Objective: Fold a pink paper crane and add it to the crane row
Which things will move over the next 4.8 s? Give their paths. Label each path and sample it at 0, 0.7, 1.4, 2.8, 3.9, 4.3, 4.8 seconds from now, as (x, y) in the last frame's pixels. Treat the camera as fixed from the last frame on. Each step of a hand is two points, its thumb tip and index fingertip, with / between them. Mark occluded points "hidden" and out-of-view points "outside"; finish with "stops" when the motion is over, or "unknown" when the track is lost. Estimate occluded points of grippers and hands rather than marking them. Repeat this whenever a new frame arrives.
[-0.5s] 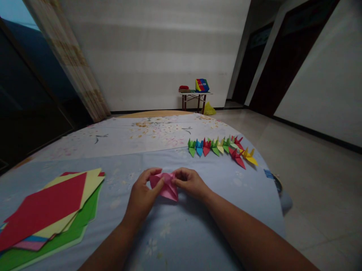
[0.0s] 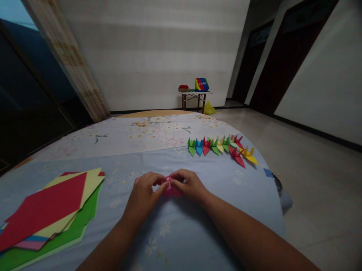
left hand: (168, 183)/(167, 184) (168, 182)/(170, 182) (167, 180)/(168, 182) (165, 182)/(165, 188) (170, 176)/(166, 170) (169, 178)/(168, 176) (167, 177)/(166, 178)
right hand: (170, 181)/(169, 180) (170, 182)/(170, 182) (170, 180)/(171, 183) (169, 185)/(168, 186) (171, 177)/(173, 172) (171, 178)/(173, 179) (172, 175)/(173, 178)

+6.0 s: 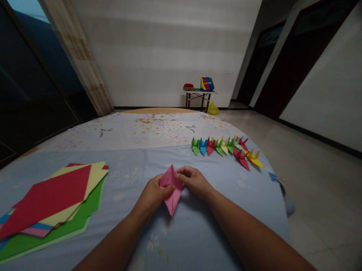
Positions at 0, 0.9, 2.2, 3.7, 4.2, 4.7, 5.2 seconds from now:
pink origami paper: (171, 189) (174, 195) (170, 206) (172, 199) (169, 200) (170, 205) (172, 205)
left hand: (177, 186)/(175, 180) (177, 194)/(179, 187) (175, 207)/(178, 200) (176, 195)/(180, 190) (173, 177)/(174, 176) (173, 181)/(170, 179) (171, 182)/(170, 181)
right hand: (175, 175)/(177, 176) (177, 175)/(177, 178) (183, 183)/(180, 181) (178, 177)/(178, 173) (175, 183)/(176, 185) (174, 185)/(176, 188) (174, 186)/(175, 188)

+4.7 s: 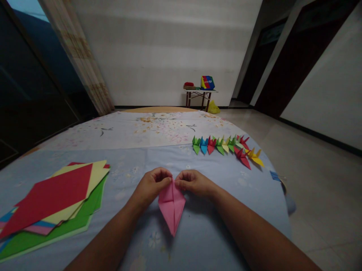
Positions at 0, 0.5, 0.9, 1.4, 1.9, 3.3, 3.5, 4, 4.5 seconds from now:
pink origami paper: (172, 203) (174, 203) (173, 203) (174, 202) (174, 201) (176, 203) (175, 196) (175, 190) (174, 189)
left hand: (174, 179)/(171, 178) (172, 180)/(172, 179) (176, 178)/(173, 182) (175, 177)/(175, 181) (177, 178)/(174, 184) (176, 177)/(178, 180) (175, 173)/(177, 172) (182, 187)/(179, 181) (180, 189)/(179, 180)
right hand: (176, 183)/(177, 186) (175, 185)/(177, 186) (174, 184)/(178, 185) (174, 183)/(178, 184) (175, 182)/(178, 184) (174, 180)/(179, 185) (176, 175)/(180, 180) (179, 170)/(182, 174) (180, 170)/(182, 174)

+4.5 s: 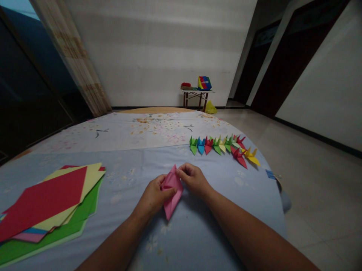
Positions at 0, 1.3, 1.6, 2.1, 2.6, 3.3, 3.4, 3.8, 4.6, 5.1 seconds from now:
pink origami paper: (171, 190) (165, 186) (165, 186) (164, 184) (164, 186) (166, 195) (166, 194) (164, 196) (165, 192) (166, 180)
left hand: (177, 190)/(176, 182) (173, 183)/(170, 176) (174, 183)/(170, 178) (171, 181)/(169, 177) (171, 182)/(168, 178) (174, 181)/(171, 187) (173, 181)/(170, 188) (172, 181)/(169, 185) (171, 182)/(170, 181) (170, 177)/(169, 178)
right hand: (177, 171)/(179, 175) (173, 181)/(178, 185) (173, 182)/(176, 186) (175, 172)/(174, 181) (172, 182)/(174, 185) (173, 190)/(179, 190) (173, 190)/(179, 190) (174, 192)/(178, 192) (173, 187)/(178, 189) (175, 180)/(178, 182)

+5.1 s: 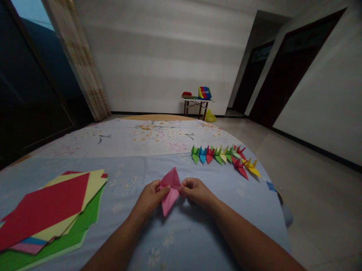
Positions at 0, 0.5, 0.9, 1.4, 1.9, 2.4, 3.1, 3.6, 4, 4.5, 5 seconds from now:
left hand: (174, 187)/(173, 187) (168, 178)/(168, 176) (165, 178)/(170, 177) (169, 184)/(167, 183) (167, 183)/(166, 186) (168, 185)/(168, 185) (168, 184)/(167, 179) (167, 185)/(163, 187) (168, 190)/(166, 195) (170, 181)/(168, 185) (174, 185)/(173, 185)

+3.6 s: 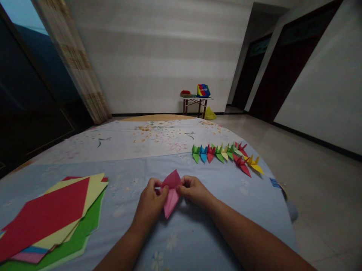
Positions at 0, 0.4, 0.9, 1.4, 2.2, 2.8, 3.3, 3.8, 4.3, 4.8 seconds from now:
pink origami paper: (171, 192) (173, 192) (175, 190) (174, 191) (175, 191) (175, 191) (175, 188) stops
left hand: (168, 187)/(164, 188) (170, 191)/(167, 196) (171, 183)/(169, 186) (175, 187)/(174, 186) (175, 186)/(172, 181) (173, 188)/(170, 182) (175, 190)/(174, 184) (175, 187)/(175, 186) (171, 186)/(173, 188) (172, 187)/(174, 190)
right hand: (176, 189)/(181, 189) (175, 191)/(179, 191) (178, 187)/(181, 188) (176, 186)/(179, 188) (178, 185)/(179, 186) (178, 186)/(179, 169) (177, 188)/(176, 182) stops

